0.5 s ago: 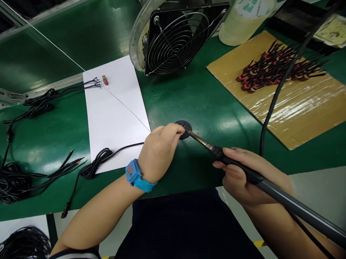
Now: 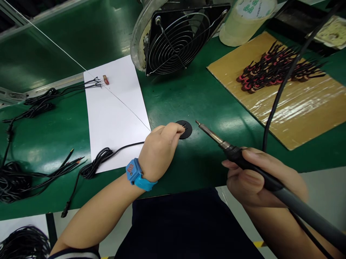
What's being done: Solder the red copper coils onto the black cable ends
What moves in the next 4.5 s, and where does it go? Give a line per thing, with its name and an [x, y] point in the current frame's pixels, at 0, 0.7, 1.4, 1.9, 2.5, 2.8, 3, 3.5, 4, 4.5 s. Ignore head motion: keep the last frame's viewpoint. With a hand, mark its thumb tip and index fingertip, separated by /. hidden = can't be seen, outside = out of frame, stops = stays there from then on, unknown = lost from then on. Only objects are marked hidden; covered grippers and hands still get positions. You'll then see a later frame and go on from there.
soldering iron: [257, 175] [257, 169] [217, 144] [215, 143] [220, 138] [213, 139] [212, 138] [220, 145] [215, 143] [214, 142]
thin silver solder wire: [85, 69] [65, 69] [88, 70] [90, 74] [85, 82] [79, 82] [76, 86] [79, 85] [77, 77] [82, 74]
left hand: [178, 133]/[182, 132] [171, 128]/[165, 110] [175, 135]/[177, 134] [176, 136]/[178, 135] [170, 133]/[174, 132] [172, 134]/[175, 137] [173, 134]/[176, 136] [180, 137]/[178, 135] [175, 135]/[179, 133] [180, 134]/[181, 134]

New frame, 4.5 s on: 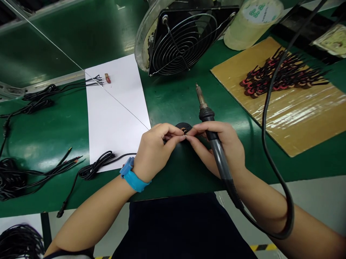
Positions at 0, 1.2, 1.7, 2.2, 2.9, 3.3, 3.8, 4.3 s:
soldering iron: [216, 147] [209, 140] [224, 152] [268, 188] [263, 190] [262, 190] [263, 190] [277, 192]
thin silver solder wire: [84, 71] [82, 76] [82, 75] [92, 80] [94, 74] [95, 73] [97, 73] [98, 73]
left hand: [182, 137]/[182, 137] [179, 130]/[182, 137] [183, 128]/[186, 136] [184, 131]/[188, 136] stops
right hand: [190, 137]/[195, 129] [187, 135]/[191, 125] [202, 138]/[203, 125] [223, 169]/[239, 155] [220, 174]/[237, 158] [218, 173]/[234, 157] [219, 175]/[236, 158] [229, 173]/[248, 158]

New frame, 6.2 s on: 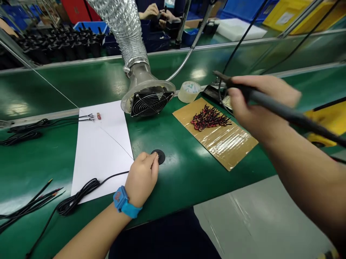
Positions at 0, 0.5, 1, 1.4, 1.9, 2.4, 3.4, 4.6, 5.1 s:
soldering iron: [265, 101] [238, 139] [213, 173] [184, 171] [178, 165] [177, 166] [172, 162] [188, 155] [189, 153]
bundled black cable: [78, 196] [78, 197] [87, 190] [87, 189] [88, 187] [88, 187] [84, 192] [70, 200] [70, 197]
red copper coil with black leads: hidden [156, 157] [156, 157] [158, 156] [157, 156] [157, 156] [158, 156] [167, 154] [165, 155]
thin silver solder wire: [78, 108] [74, 114] [83, 123] [92, 119] [93, 119] [92, 121] [86, 116] [73, 114] [79, 116]
left hand: [155, 158]/[158, 158] [155, 161]/[156, 156] [147, 153]/[148, 149] [155, 161]/[155, 159] [154, 159]/[157, 157] [154, 159]/[155, 159] [153, 161]/[157, 158] [152, 164]/[156, 159] [153, 167]/[157, 165]

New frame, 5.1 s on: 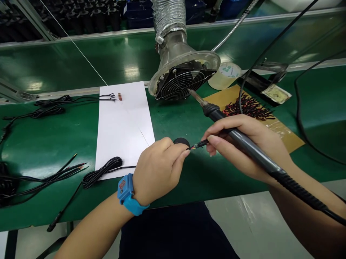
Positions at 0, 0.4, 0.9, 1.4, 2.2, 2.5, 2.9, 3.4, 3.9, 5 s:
soldering iron: [243, 141] [247, 142] [249, 137] [246, 138] [235, 144] [236, 142] [238, 141] [228, 141] [226, 145] [235, 144]
red copper coil with black leads: [209, 141] [208, 139] [211, 139] [213, 141] [204, 148] [202, 147] [204, 146] hidden hidden hidden
right hand: [208, 140]/[209, 134] [210, 139]/[212, 131] [207, 139]/[210, 129] [207, 144]/[207, 131] [199, 145]/[198, 134] [199, 141]/[199, 131] [201, 146]/[200, 130] [201, 145]/[197, 129] [198, 148]/[194, 132] [197, 146]/[202, 134]

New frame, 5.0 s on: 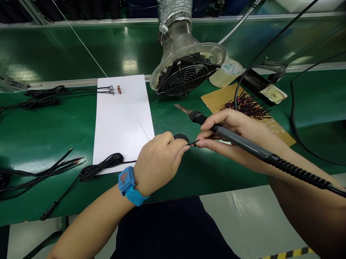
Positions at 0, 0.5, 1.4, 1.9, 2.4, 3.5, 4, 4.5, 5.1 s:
soldering iron: [238, 140] [237, 138] [234, 139] [213, 130] [190, 120] hidden [328, 135] [253, 116] [261, 126]
bundled black cable: [102, 166] [102, 167] [103, 165] [118, 162] outside [40, 107] stops
red copper coil with black leads: hidden hidden [205, 141] hidden hidden [119, 100] stops
bundled black cable: hidden hidden hidden hidden hidden outside [33, 165] [76, 151] [91, 153]
left hand: [187, 148]/[184, 146] [185, 146]/[184, 147] [183, 144]/[182, 145] [118, 171]/[114, 157] outside [27, 180]/[30, 179] unknown

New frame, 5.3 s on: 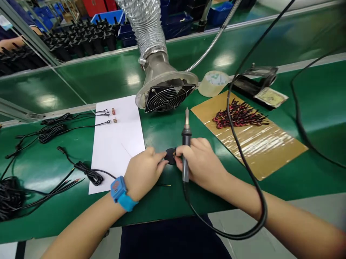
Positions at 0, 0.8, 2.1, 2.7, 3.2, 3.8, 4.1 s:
soldering iron: [186, 155] [198, 162] [192, 157] [201, 160] [197, 164] [215, 154] [213, 156]
thin silver solder wire: [84, 101] [103, 111] [92, 109] [99, 109] [98, 112] [109, 99] [109, 99]
left hand: [164, 162]/[164, 154] [171, 159]/[171, 156] [167, 167]/[166, 154] [170, 158]/[169, 156] [171, 159]/[169, 153] [170, 155]/[173, 156] [171, 155]/[171, 156]
right hand: [180, 156]/[180, 158] [180, 160]/[185, 162] [176, 158]/[179, 151] [182, 157]/[188, 151] [183, 164]/[180, 164] [194, 148]/[201, 146] [193, 150]/[197, 147]

